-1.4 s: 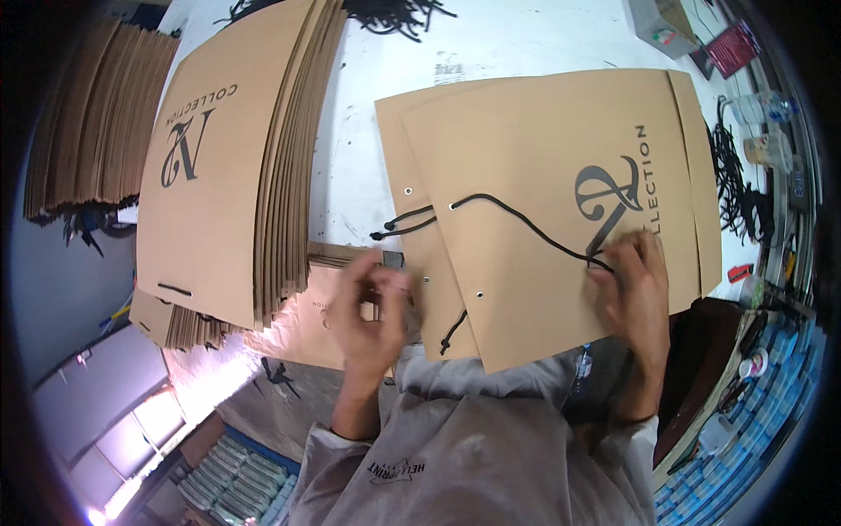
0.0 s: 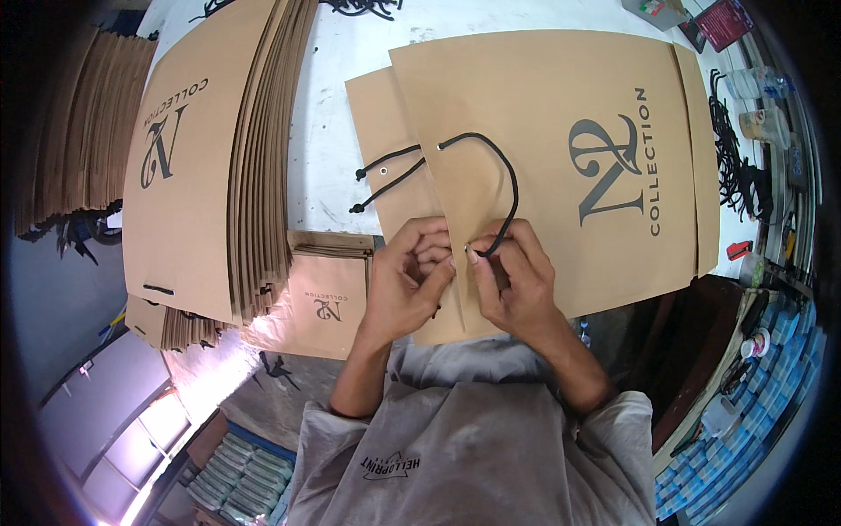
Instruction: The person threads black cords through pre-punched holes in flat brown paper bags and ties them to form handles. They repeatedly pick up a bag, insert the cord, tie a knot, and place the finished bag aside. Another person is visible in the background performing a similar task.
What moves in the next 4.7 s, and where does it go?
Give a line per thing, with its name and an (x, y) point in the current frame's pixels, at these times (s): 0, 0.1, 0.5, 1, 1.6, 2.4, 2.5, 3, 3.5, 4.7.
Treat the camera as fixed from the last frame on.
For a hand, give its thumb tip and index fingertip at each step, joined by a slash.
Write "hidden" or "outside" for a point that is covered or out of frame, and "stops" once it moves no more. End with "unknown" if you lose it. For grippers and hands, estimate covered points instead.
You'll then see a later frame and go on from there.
brown paper bag: (559, 171) (557, 172) (554, 171) (555, 168) (555, 168) (555, 168) (555, 168) (545, 173) (529, 190) (167, 181)
black cord: (502, 158) (500, 159) (496, 160) (467, 195) (462, 201) (447, 191) (449, 191) (439, 193) (402, 232) (148, 313)
left hand: (454, 259)/(452, 222) (454, 258)/(453, 221) (425, 249)/(424, 221) (411, 276)/(441, 248) (457, 269)/(465, 238) (427, 260)/(412, 243) (433, 260)/(420, 234) (413, 297)/(413, 296) (367, 237)/(365, 224) (157, 328)/(153, 326)
right hand: (479, 255)/(477, 245) (478, 256)/(475, 245) (480, 257)/(489, 238) (467, 271)/(464, 266) (445, 360)/(435, 361) (451, 259)/(445, 252) (458, 256)/(453, 251) (447, 265)/(434, 251) (551, 228)/(584, 172) (711, 179)/(722, 174)

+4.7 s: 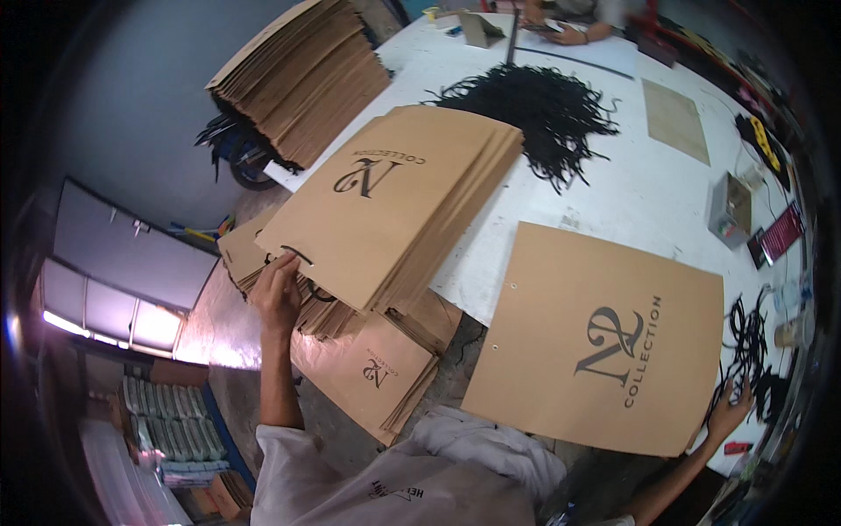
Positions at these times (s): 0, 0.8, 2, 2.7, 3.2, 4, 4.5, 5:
brown paper bag: (598, 339) (598, 339) (601, 346) (613, 350) (612, 354) stops
black cord: hidden hidden (614, 392) (614, 379) (604, 372) (601, 380) (595, 376) (555, 345)
left hand: (289, 267)/(292, 263) (317, 299)/(314, 289) (510, 326)/(503, 303) (525, 336)/(528, 317) (519, 334)/(528, 320) (520, 337)/(526, 326) (515, 333)/(522, 308) (508, 338)/(506, 326)
right hand: (732, 381)/(744, 378) (744, 361)/(749, 345) (539, 360)/(552, 344) (550, 330)/(551, 320) (544, 326)/(542, 318) (540, 333)/(544, 325) (540, 331)/(542, 327) (525, 347)/(523, 327)

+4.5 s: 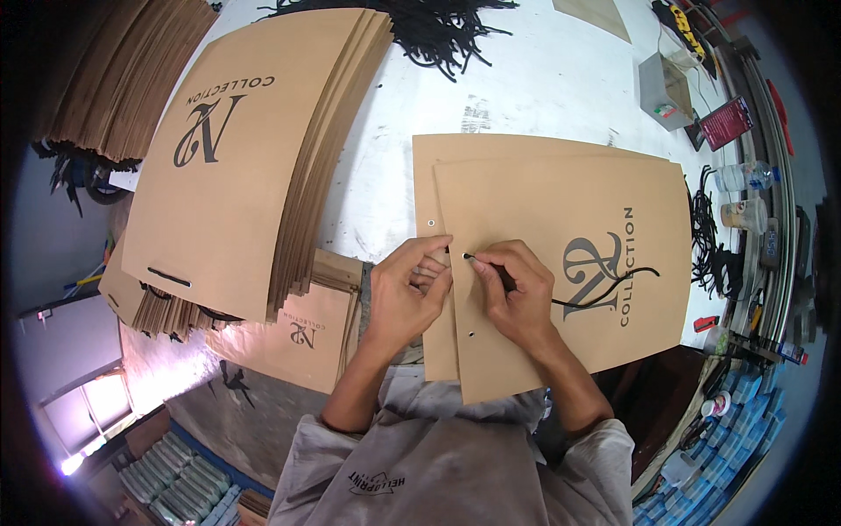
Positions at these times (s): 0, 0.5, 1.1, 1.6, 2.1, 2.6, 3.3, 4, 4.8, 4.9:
brown paper bag: (565, 270) (567, 273) (567, 273) (567, 273) (567, 273) (567, 273) (567, 273) (567, 273) (576, 256) (573, 257)
black cord: (565, 304) (506, 276) (470, 302) (542, 283) (521, 198) (530, 272) (550, 265) (523, 251) (532, 252) (532, 256)
left hand: (448, 269)/(447, 237) (444, 284)/(436, 270) (424, 248)/(459, 253) (455, 275)/(465, 273) (440, 273)/(463, 281) (453, 278)/(467, 270) (451, 280)/(458, 266) (378, 265)/(361, 249) (465, 315)/(473, 281) (469, 323)/(476, 283)
right hand: (480, 261)/(482, 256) (467, 286)/(458, 263) (476, 291)/(466, 279) (561, 285)/(562, 269) (492, 312)/(485, 298) (453, 347)/(441, 339) (472, 271)/(464, 273) (560, 249)/(560, 199) (498, 320)/(502, 311) (495, 317)/(501, 310)

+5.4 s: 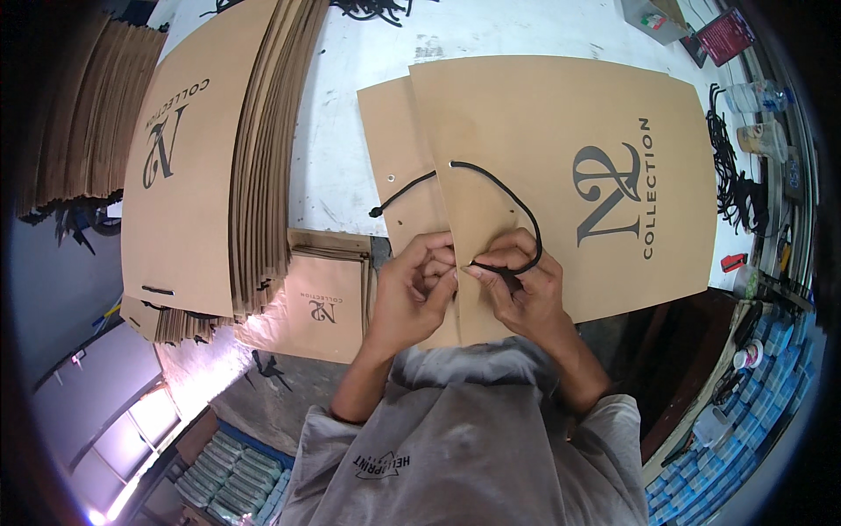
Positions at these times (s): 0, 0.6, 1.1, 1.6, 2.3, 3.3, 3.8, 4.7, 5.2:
brown paper bag: (565, 192) (565, 190) (565, 190) (565, 190) (565, 190) (570, 184) (570, 165) (523, 186) (523, 186)
black cord: (513, 195) (457, 209) (457, 193) (460, 194) (456, 198) (450, 184) (441, 170) (359, 225) (375, 200)
black cord: hidden hidden hidden hidden hidden hidden hidden (707, 213) (726, 220)
left hand: (455, 273)/(456, 240) (417, 284)/(414, 254) (419, 261)/(417, 261) (445, 261)/(449, 249) (419, 262)/(416, 261) (392, 303)/(395, 298) (372, 254)/(363, 229) (348, 243)/(344, 235) (354, 220)/(340, 205)
right hand: (474, 269)/(487, 261) (442, 296)/(431, 282) (443, 263)/(441, 250) (462, 250)/(458, 253) (452, 258)/(443, 243) (436, 267)/(425, 245) (617, 63)/(633, 28) (681, 259)/(686, 252) (725, 246)/(724, 231)

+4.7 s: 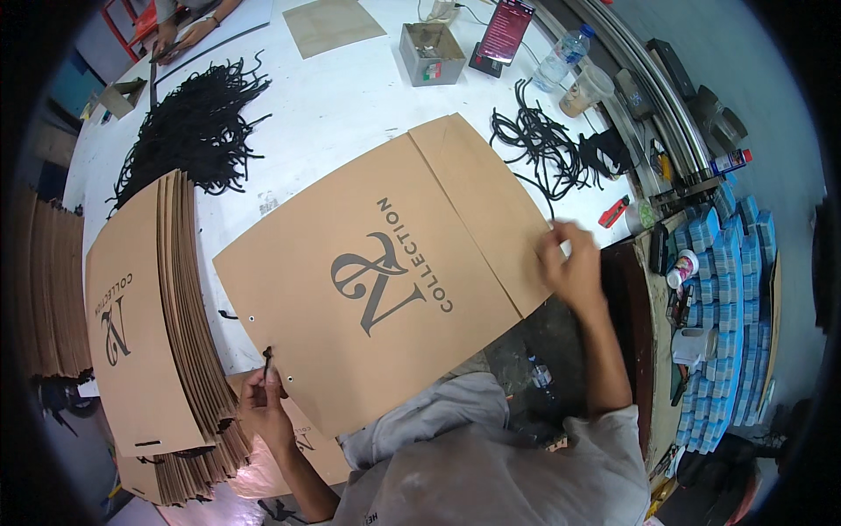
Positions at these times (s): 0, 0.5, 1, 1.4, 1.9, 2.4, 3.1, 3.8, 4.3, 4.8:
brown paper bag: (381, 274) (381, 274) (397, 276) (409, 270) (417, 283) (406, 294) (407, 274) stops
black cord: (267, 358) (270, 336) stops
black cord: (547, 200) (577, 189) (350, 277) (349, 281) (346, 280) (353, 276) (384, 282) (374, 293) (361, 295) (358, 297)
left hand: (270, 374)/(266, 369) (266, 356)/(253, 347) (312, 370)/(288, 346) (318, 357)/(301, 333) (314, 353)/(303, 332) (309, 354)/(297, 335) (300, 351)/(289, 335) (258, 366)/(270, 345) (293, 347)/(275, 328) (301, 336)/(294, 323)
right hand: (544, 252)/(546, 244) (588, 210)/(582, 199) (339, 337)/(335, 324) (321, 334)/(320, 327) (319, 340)/(321, 335) (321, 337)/(318, 331) (306, 336)/(308, 330) (298, 348)/(291, 345) (289, 350)/(280, 340) (309, 320)/(310, 322)

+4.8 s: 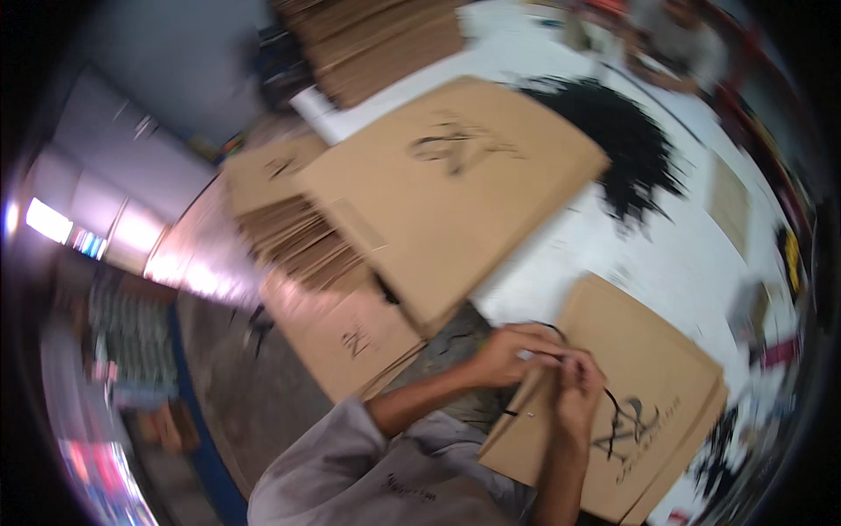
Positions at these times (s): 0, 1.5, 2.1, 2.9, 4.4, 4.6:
brown paper bag: (611, 408) (611, 408) (611, 408) (628, 396) stops
black cord: (607, 392) (560, 347) (568, 353) (630, 355) (610, 369) (600, 365)
left hand: (552, 358)/(562, 348) (548, 333)/(543, 332) (536, 330)/(531, 330) (533, 374)/(531, 358) (536, 392)/(549, 375) (529, 377)/(533, 365)
right hand: (565, 358)/(559, 357) (631, 373)/(635, 362) (619, 456)/(621, 440) (621, 417)/(624, 412) (560, 404)/(565, 405) (560, 402)/(566, 406)

